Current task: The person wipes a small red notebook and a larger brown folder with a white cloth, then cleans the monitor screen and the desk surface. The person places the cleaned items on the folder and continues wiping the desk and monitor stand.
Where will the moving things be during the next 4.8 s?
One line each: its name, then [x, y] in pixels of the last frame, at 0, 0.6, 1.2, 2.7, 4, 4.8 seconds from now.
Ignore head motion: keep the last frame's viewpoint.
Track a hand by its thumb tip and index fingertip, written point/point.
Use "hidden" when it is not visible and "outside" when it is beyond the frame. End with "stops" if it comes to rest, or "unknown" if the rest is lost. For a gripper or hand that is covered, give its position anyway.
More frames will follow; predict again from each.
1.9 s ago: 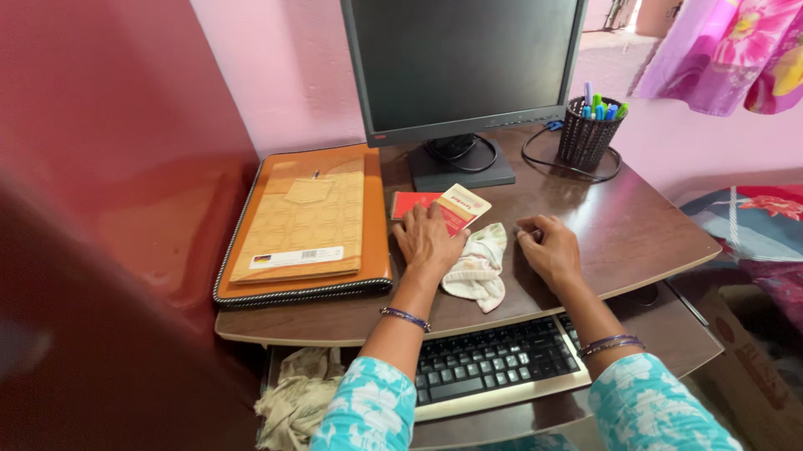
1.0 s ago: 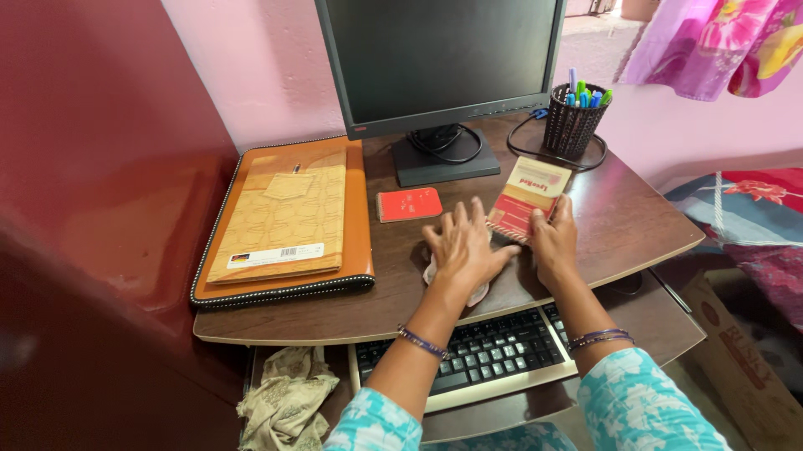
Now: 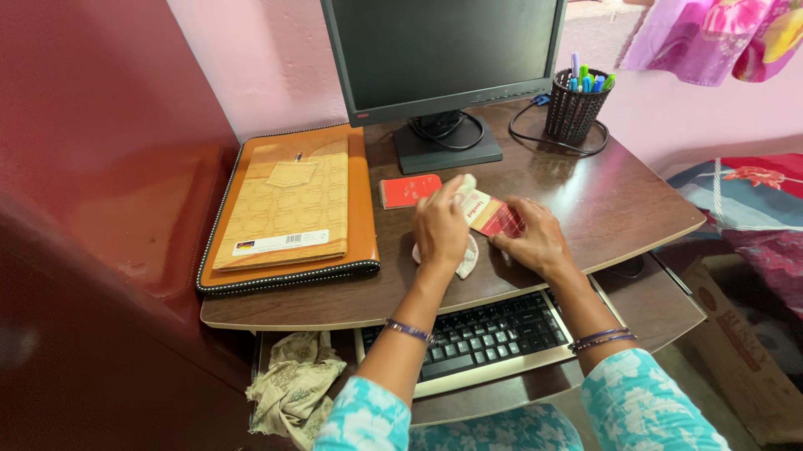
white floral cloth: [459, 244] [450, 233] [445, 231] [439, 248] [440, 232] [435, 237]
left hand: [458, 195]/[461, 176] [504, 233]/[517, 222] [501, 234]/[509, 208] [487, 225]/[494, 214] [478, 211]/[482, 199] [478, 217]/[480, 208]

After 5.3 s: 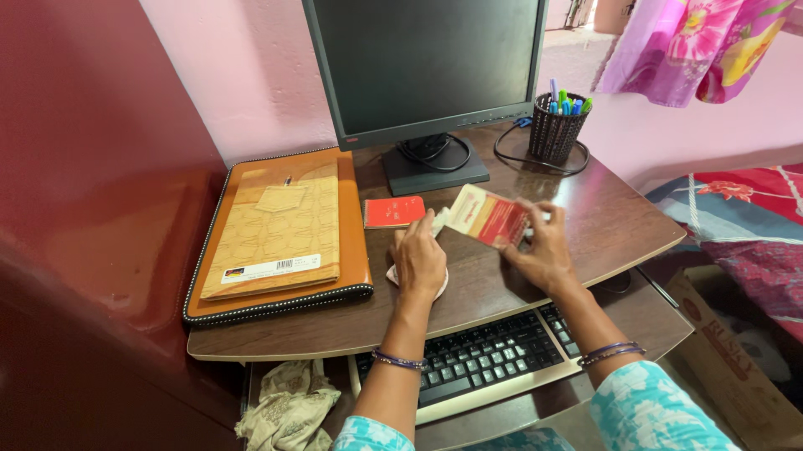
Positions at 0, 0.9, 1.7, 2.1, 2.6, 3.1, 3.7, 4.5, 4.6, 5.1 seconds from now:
white floral cloth: [428, 257] [434, 264] [438, 249] [439, 233] [413, 253] [433, 248] [425, 248] [425, 248] [425, 248] [428, 272]
red and cream spiral notepad: [487, 217] [482, 236] [476, 228] [486, 234] [476, 230] [491, 224] [429, 176] [274, 245] stops
left hand: [430, 234]/[430, 212] [424, 225]/[430, 205] [492, 248]/[509, 236] [479, 224]/[487, 217] [450, 236]/[445, 211] [441, 251]/[444, 232] [408, 240]/[406, 224] [432, 241]/[424, 227] [433, 240]/[423, 227] [447, 247]/[424, 228]
right hand: [499, 247]/[516, 203] [487, 258]/[504, 234] [494, 261]/[510, 210] [488, 259]/[501, 229] [489, 257]/[502, 230] [494, 256]/[526, 211] [453, 187]/[460, 174] [312, 230]/[315, 231] [317, 226]/[319, 225] [426, 204]/[424, 195]

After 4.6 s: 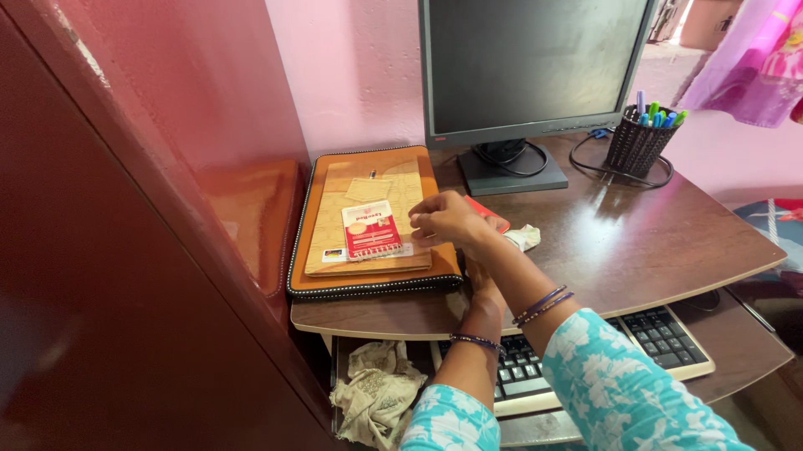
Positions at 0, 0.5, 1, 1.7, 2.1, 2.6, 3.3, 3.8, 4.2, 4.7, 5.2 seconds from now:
white floral cloth: [521, 239] [522, 269] [509, 257] [509, 257] [491, 256] [483, 252] [508, 261] [493, 254] [504, 256] [490, 252] [491, 254]
small red notebook: [487, 214] [473, 217] [473, 217] [513, 232] [526, 241] [532, 238] [533, 254] [534, 253] [540, 244] [533, 243] [535, 253]
left hand: [513, 242]/[504, 229] [537, 248]/[513, 228] [493, 227]/[484, 222] [491, 229]/[491, 203] [502, 241]/[497, 233] [516, 230]/[514, 222] [538, 277]/[542, 261] [509, 259]/[518, 260] [529, 244]/[539, 234] [503, 249]/[500, 227] [504, 250]/[501, 224]
right hand: [413, 219]/[411, 219] [516, 206]/[512, 198] [522, 230]/[522, 217] [509, 256]/[526, 229] [523, 268]/[546, 236] [524, 268]/[542, 240] [553, 251]/[552, 221] [558, 241]/[564, 241] [555, 238]/[564, 240] [559, 236]/[568, 233] [557, 244]/[563, 235]

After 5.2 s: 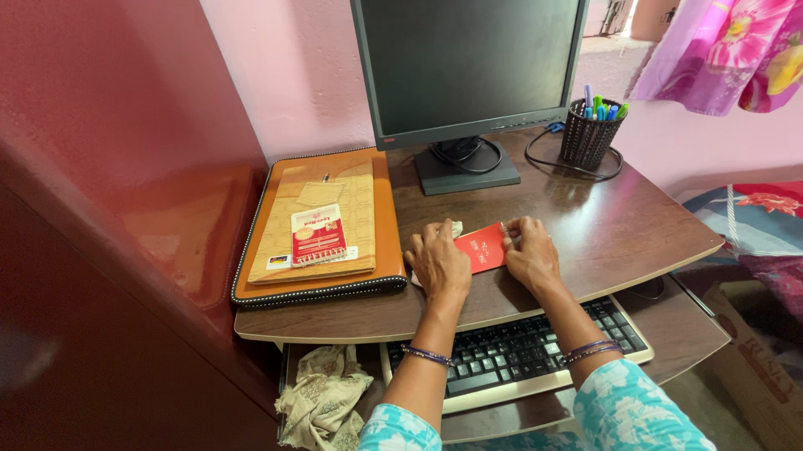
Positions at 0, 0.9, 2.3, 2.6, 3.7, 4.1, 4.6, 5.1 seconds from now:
white floral cloth: [437, 251] [452, 258] [437, 242] [433, 238] [441, 236] stops
small red notebook: [482, 248] [485, 240] [491, 240] [488, 233] [302, 195] [316, 194] [295, 200] [288, 227]
left hand: [450, 246]/[448, 220] [459, 233]/[465, 211] [474, 254]/[480, 226] [476, 238]/[487, 232] [306, 212]/[254, 201] [304, 200]/[291, 195] [286, 201]/[276, 188] [277, 230]/[272, 222]
right hand: [505, 238]/[511, 229] [497, 259]/[502, 233] [488, 256]/[494, 238] [491, 238]/[504, 228] [364, 220]/[366, 202] [339, 232]/[345, 209] [315, 263]/[326, 223] [332, 249]/[349, 221]

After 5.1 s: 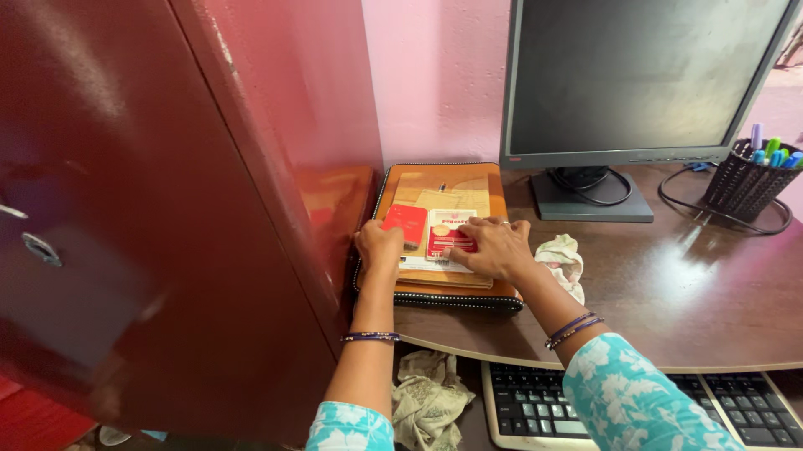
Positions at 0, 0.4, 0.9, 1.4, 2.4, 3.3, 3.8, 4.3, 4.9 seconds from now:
white floral cloth: [561, 264] [561, 264] [569, 274] [555, 254] [551, 247] [544, 248] [596, 255] [642, 266] [668, 224]
left hand: [395, 228]/[389, 218] [401, 233]/[386, 229] [555, 265]/[548, 237] [568, 274]/[559, 251] [579, 257]/[567, 247] [565, 268]/[559, 242] [622, 270]/[619, 259] [654, 235]/[647, 232] [710, 175]/[684, 173]
right hand: [449, 256]/[464, 230] [455, 252]/[468, 224] [580, 258]/[582, 248] [606, 270]/[597, 263] [598, 255]/[593, 262] [689, 305]/[669, 266] [678, 297]/[663, 271] [647, 257]/[653, 246] [710, 173]/[700, 178]

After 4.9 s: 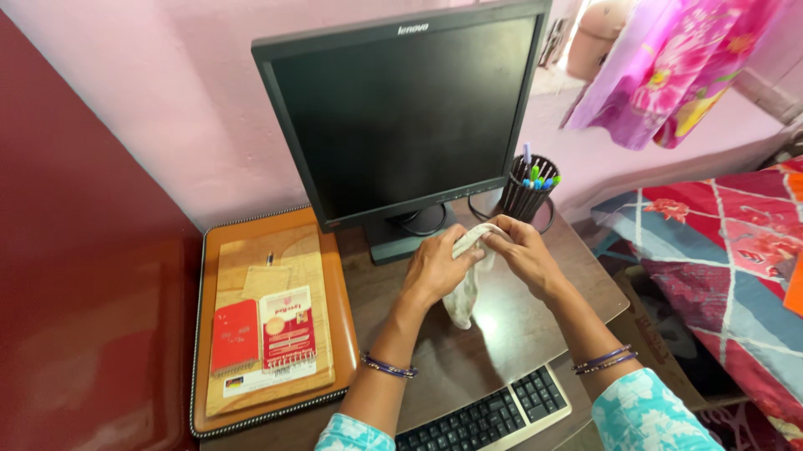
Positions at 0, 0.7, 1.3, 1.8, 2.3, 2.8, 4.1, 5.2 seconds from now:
white floral cloth: [467, 273] [523, 217] [585, 207] [590, 266] [521, 269] [436, 301] [419, 285] [417, 290]
left hand: [481, 250]/[466, 242] [545, 128]/[546, 140] [657, 41]/[652, 99] [632, 182]/[635, 189] [511, 220]/[521, 219] [410, 279]/[411, 253] [408, 235]/[382, 221] [403, 244]/[373, 227]
right hand: [485, 236]/[480, 237] [553, 109]/[521, 131] [647, 78]/[606, 85] [627, 148]/[596, 161] [515, 201]/[506, 214] [458, 262]/[460, 246] [448, 257]/[448, 234] [452, 256]/[450, 234]

